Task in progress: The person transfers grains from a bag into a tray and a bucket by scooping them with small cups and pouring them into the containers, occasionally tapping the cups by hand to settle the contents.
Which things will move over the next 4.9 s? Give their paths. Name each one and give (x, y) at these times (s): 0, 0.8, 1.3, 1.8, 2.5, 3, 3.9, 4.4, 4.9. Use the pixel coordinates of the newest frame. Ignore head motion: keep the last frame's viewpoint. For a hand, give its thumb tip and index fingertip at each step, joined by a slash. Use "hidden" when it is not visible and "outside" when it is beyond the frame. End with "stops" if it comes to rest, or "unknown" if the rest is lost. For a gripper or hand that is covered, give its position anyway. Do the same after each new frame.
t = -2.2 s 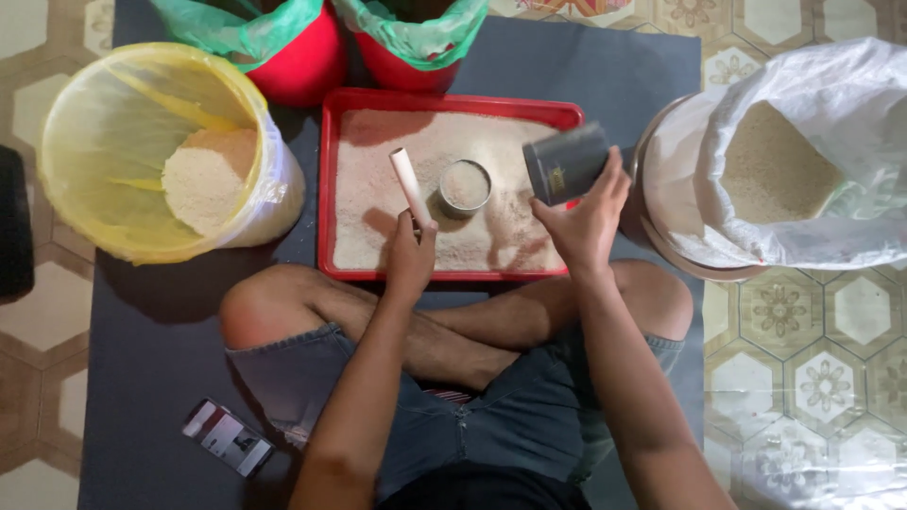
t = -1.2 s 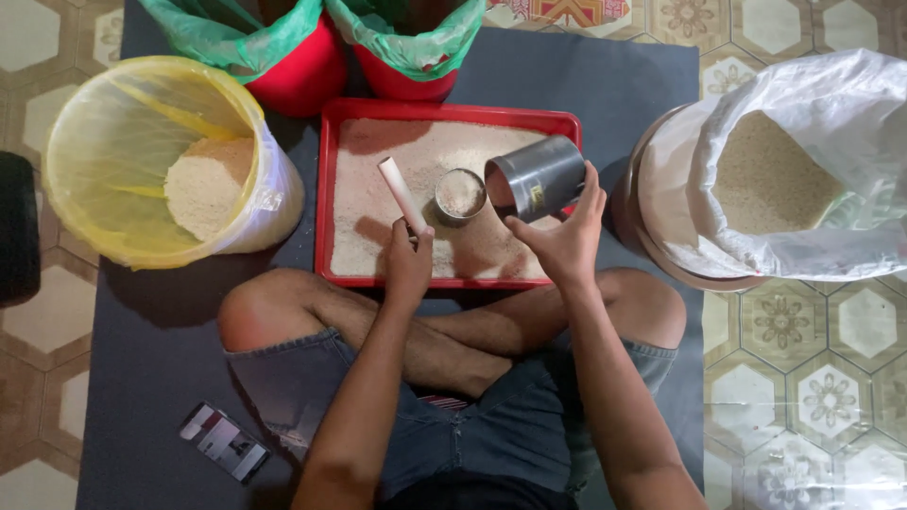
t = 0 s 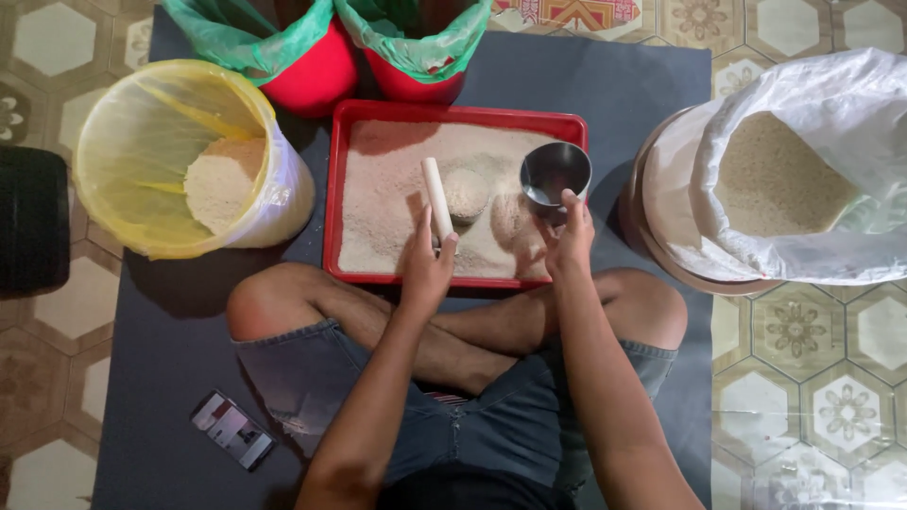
small silver measuring can: (463, 200) (463, 200) (463, 200) (463, 200) (463, 200) (463, 200) (463, 200) (463, 189) (384, 152)
white leveling stick: (438, 201) (467, 194) (491, 214) (489, 210) (447, 197) (448, 200) (473, 268) (466, 266) (466, 266)
left hand: (453, 234)/(427, 205) (471, 227)/(459, 189) (474, 235)/(473, 212) (472, 236)/(465, 223) (440, 231)/(428, 224) (437, 232)/(426, 225) (455, 253)/(428, 218) (481, 216)/(446, 163) (417, 167)/(346, 116)

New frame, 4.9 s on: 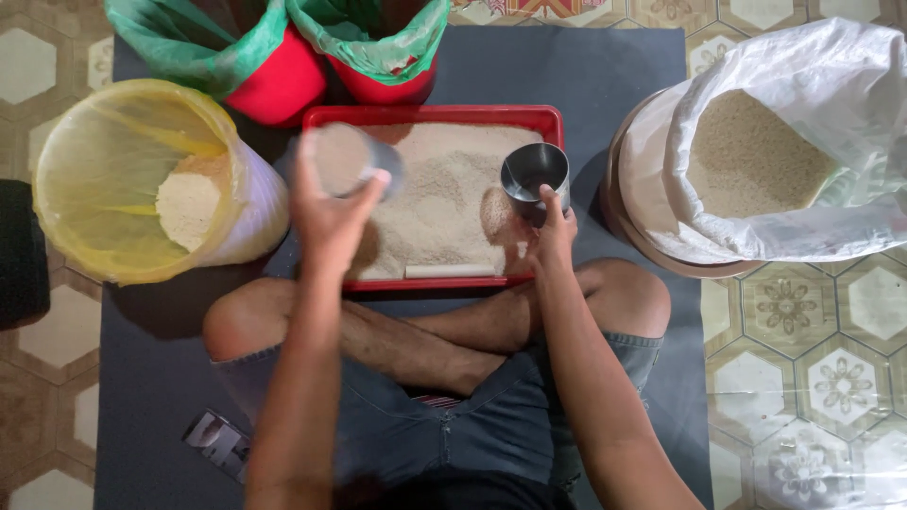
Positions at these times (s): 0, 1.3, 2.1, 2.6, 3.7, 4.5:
small silver measuring can: (351, 162) (156, 164) (150, 167) (145, 166) (155, 168) (172, 172)
left hand: (387, 174)/(313, 128) (118, 151)/(100, 141) (102, 154)/(115, 142) (88, 156)/(109, 141) (99, 161)/(120, 149) (124, 138)/(148, 151)

